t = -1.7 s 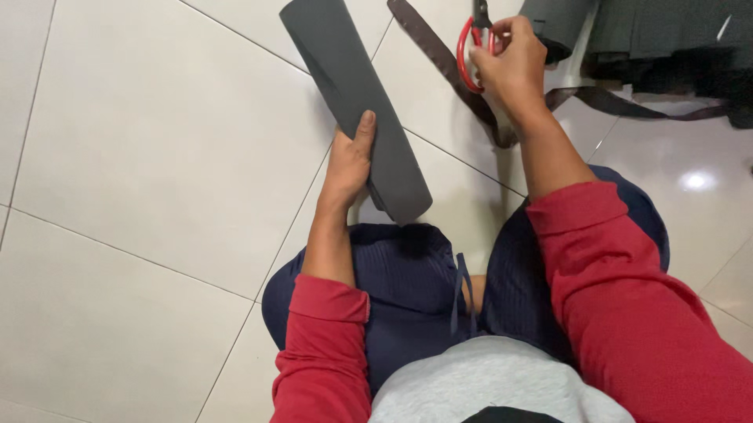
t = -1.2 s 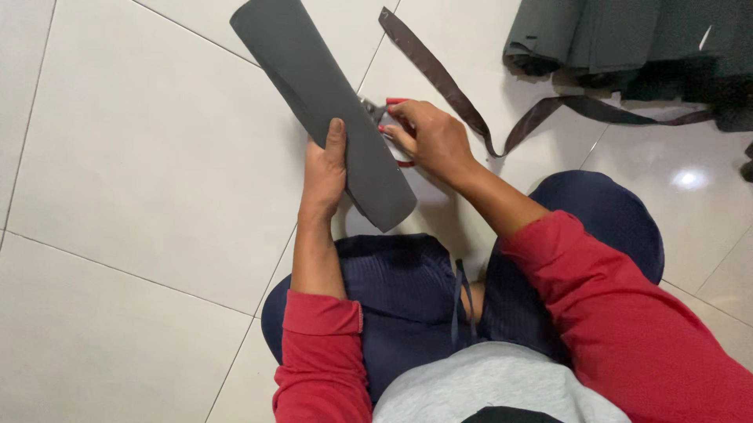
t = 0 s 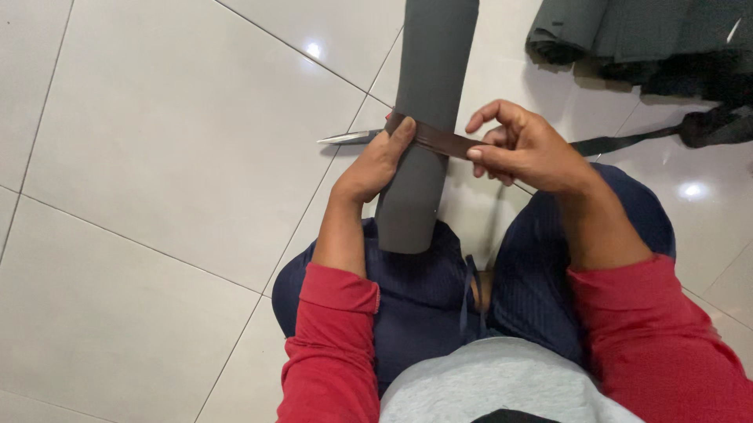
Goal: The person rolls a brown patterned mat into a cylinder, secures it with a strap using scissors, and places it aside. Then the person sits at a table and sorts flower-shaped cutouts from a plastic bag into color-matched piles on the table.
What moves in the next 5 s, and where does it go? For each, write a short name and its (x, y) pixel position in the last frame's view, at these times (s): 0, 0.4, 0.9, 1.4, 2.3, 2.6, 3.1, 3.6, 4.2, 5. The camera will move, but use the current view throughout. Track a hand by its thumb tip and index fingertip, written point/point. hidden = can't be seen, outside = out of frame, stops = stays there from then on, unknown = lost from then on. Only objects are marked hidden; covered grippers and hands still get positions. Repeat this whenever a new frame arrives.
dark gray rolled mat: (426, 118) (474, 151) (390, 116) (384, 128) (374, 122) (375, 102) (401, 104) (399, 96) stops
red-handled scissors: (374, 136) (374, 136) (421, 178) (471, 221) (457, 130) (488, 123) (486, 85) stops
long brown and gray strap: (594, 147) (595, 110) (550, 120) (553, 124) (611, 92) stops
short brown strap piece: hidden hidden hidden hidden (377, 136) (345, 108) (377, 104) (353, 87) (376, 100) (395, 107)
left hand: (409, 120)/(428, 132) (451, 180)/(457, 152) (372, 115)/(394, 105) (368, 125)/(386, 108) (354, 118)/(375, 100) (401, 123)/(354, 78) (402, 136)/(383, 95) (400, 142)/(348, 64) (402, 125)/(350, 76) (412, 122)/(378, 80)
right hand: (472, 149)/(464, 131) (451, 127)/(453, 118) (428, 148)/(427, 127) (479, 227)/(464, 245) (452, 137)/(461, 176) (475, 145)/(509, 145) (393, 117)/(392, 97) (392, 124)/(388, 117) (399, 105)/(401, 100) (411, 113)/(412, 113)

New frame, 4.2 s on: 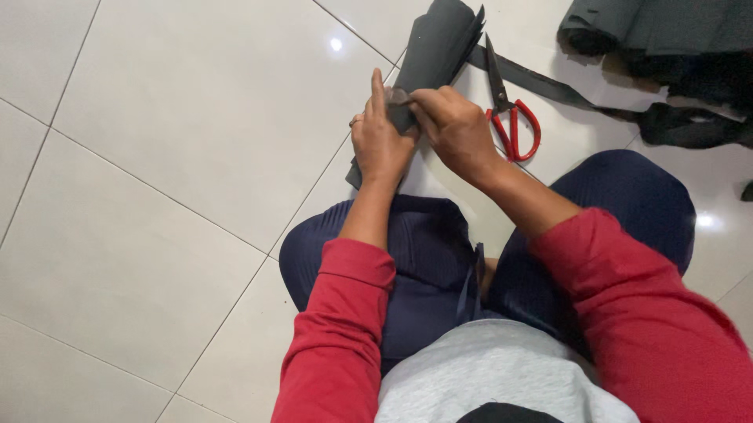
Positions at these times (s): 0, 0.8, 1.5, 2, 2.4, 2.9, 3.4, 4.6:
short brown strap piece: (398, 98) (416, 106) (413, 107) (415, 113) (416, 104) (414, 100) (398, 91) (405, 92)
left hand: (419, 124)/(374, 72) (430, 122)/(401, 79) (410, 107)/(408, 102) (397, 98)/(390, 106) (407, 111)/(398, 89) (410, 110)/(409, 100) (392, 98)/(393, 87) (403, 96)/(402, 89)
right hand: (420, 105)/(422, 100) (430, 113)/(431, 113) (439, 115)/(431, 111) (436, 123)/(434, 103) (428, 107)/(423, 107) (421, 109)/(427, 97) (411, 113)/(400, 104) (414, 102)/(411, 92)

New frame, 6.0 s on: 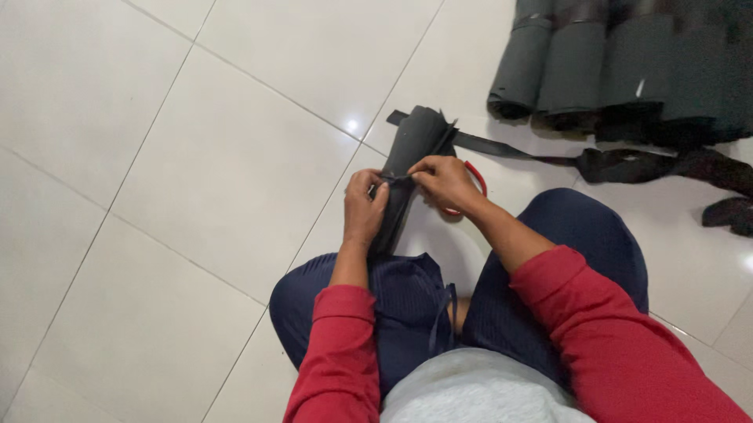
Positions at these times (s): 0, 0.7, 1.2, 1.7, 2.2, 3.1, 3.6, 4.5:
dark gray rolled mat: (402, 176) (355, 142) (527, 25) (519, 40) (521, 43) (528, 55) stops
red-handled scissors: (469, 174) (469, 174) (469, 174) (469, 174) (469, 174) (469, 174) (452, 169) (478, 133)
long brown and gray strap: (594, 165) (594, 165) (594, 165) (594, 165) (594, 165) (381, 154) (372, 137) (343, 163)
short brown strap piece: (398, 180) (358, 144) (535, 17) (528, 38) stops
left hand: (385, 183)/(378, 182) (368, 159)/(351, 151) (535, 36)/(493, 5) (556, 84)/(480, 68) (541, 87)/(480, 72) (368, 128)/(377, 127) (365, 119)/(388, 121) (373, 130)/(364, 129)
right hand: (417, 175)/(413, 173) (369, 236)/(385, 152) (568, 77)/outside (554, 111)/(614, 35) (724, 158)/(744, 145) (468, 180)/(472, 179) (448, 180)/(458, 165) (471, 165)/(479, 157)

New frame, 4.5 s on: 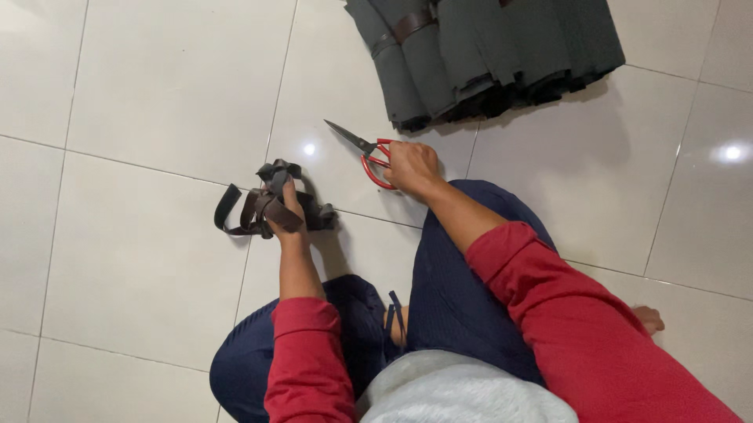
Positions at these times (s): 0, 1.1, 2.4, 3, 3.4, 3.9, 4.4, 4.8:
red-handled scissors: (369, 149) (260, 23) (261, 68) (267, 75) (255, 62) (185, 6) (34, 71) outside
long brown and gray strap: (273, 206) (188, 87) (235, 134) (237, 136) (217, 116) (134, 51) outside outside
left hand: (284, 170)/(279, 170) (244, 133)/(214, 129) (295, 181)/(246, 161) (294, 168)/(252, 154) (269, 153)/(241, 137) (227, 103)/(188, 72) (131, 112)/(177, 112) (120, 159)/(153, 162)
right hand: (390, 170)/(395, 160) (280, 82)/(292, 39) (288, 146)/(285, 112) (299, 146)/(297, 120) (297, 129)/(291, 108) (245, 80)/(229, 45) (126, 124)/(168, 116) (85, 199)/(114, 193)

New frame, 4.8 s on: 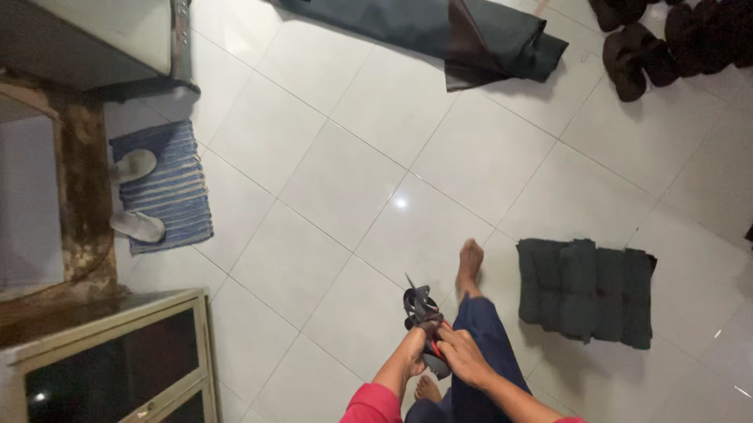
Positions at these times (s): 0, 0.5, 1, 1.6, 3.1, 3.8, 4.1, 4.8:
red-handled scissors: (428, 323) (410, 170) (255, 29) (206, 16) outside outside outside outside
long brown and gray strap: (420, 310) (407, 173) (246, 28) (196, 25) outside outside outside outside
left hand: (436, 319)/(445, 324) (432, 177)/(443, 186) (271, 34)/(252, 42) (209, 10)/(198, 33) outside outside outside outside
right hand: (440, 347)/(436, 336) (432, 205)/(422, 187) (440, 3)/(447, 22) outside outside outside outside outside

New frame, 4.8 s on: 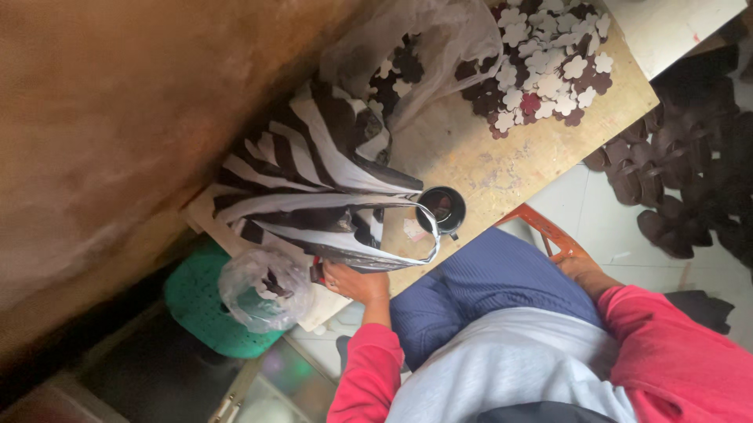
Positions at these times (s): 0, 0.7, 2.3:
red-handled scissors: (318, 268) (304, 242) (303, 244)
long brown and gray strap: (331, 248) (328, 228) (322, 219)
black mug: (440, 210) (440, 210) outside
left hand: (367, 248)/(330, 247) (349, 225)/(322, 224) (339, 226)/(318, 227)
right hand: (529, 288)/(542, 263) (576, 260)/(586, 251) (629, 9)/outside

